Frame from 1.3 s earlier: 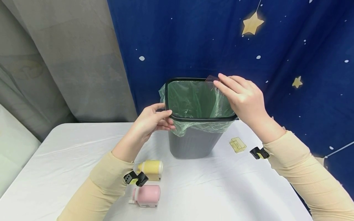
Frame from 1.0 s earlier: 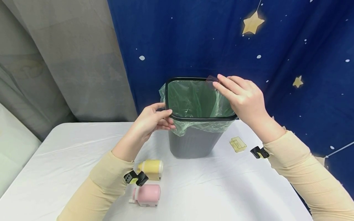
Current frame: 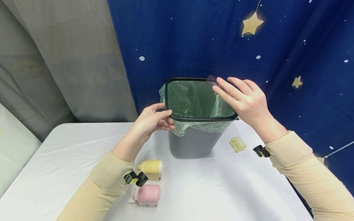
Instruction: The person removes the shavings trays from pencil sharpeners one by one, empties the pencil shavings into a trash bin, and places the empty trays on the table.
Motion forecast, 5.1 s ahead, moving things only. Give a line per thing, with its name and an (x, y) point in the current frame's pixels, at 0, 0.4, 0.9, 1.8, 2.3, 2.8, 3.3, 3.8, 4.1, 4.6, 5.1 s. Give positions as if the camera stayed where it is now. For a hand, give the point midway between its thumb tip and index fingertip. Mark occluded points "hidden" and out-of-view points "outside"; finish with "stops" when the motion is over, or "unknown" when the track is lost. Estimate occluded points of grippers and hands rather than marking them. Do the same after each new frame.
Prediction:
translucent pink shavings tray: (215, 83) (215, 83) (217, 85) (224, 93) (223, 92) (217, 91) (221, 92) (225, 94) (225, 94) (226, 91) (230, 90)
right hand: (217, 86) (217, 87) (219, 88) (226, 93) (225, 92) (219, 91) (223, 93) (225, 95) (226, 95) (230, 93) (234, 90)

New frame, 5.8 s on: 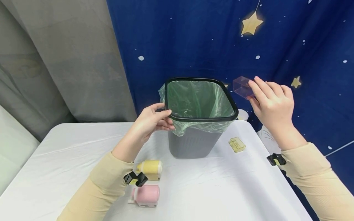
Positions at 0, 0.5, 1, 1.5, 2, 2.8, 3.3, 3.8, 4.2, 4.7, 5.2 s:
translucent pink shavings tray: (244, 88) (256, 88) (267, 92) (271, 98) (271, 107) (266, 121) (262, 130) (259, 137) (257, 141) (255, 143) (254, 145)
right hand: (249, 87) (261, 88) (269, 95) (272, 103) (272, 112) (268, 125) (262, 134) (259, 140) (257, 144) (256, 147) (255, 150)

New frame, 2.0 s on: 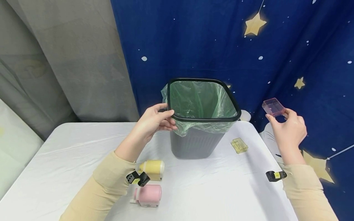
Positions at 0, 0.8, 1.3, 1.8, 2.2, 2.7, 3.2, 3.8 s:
translucent pink shavings tray: (274, 107) (268, 122) (265, 131) (261, 137) (259, 142) (258, 144) stops
right hand: (275, 112) (270, 126) (265, 135) (261, 140) (259, 145) (259, 148) (257, 151) (256, 153)

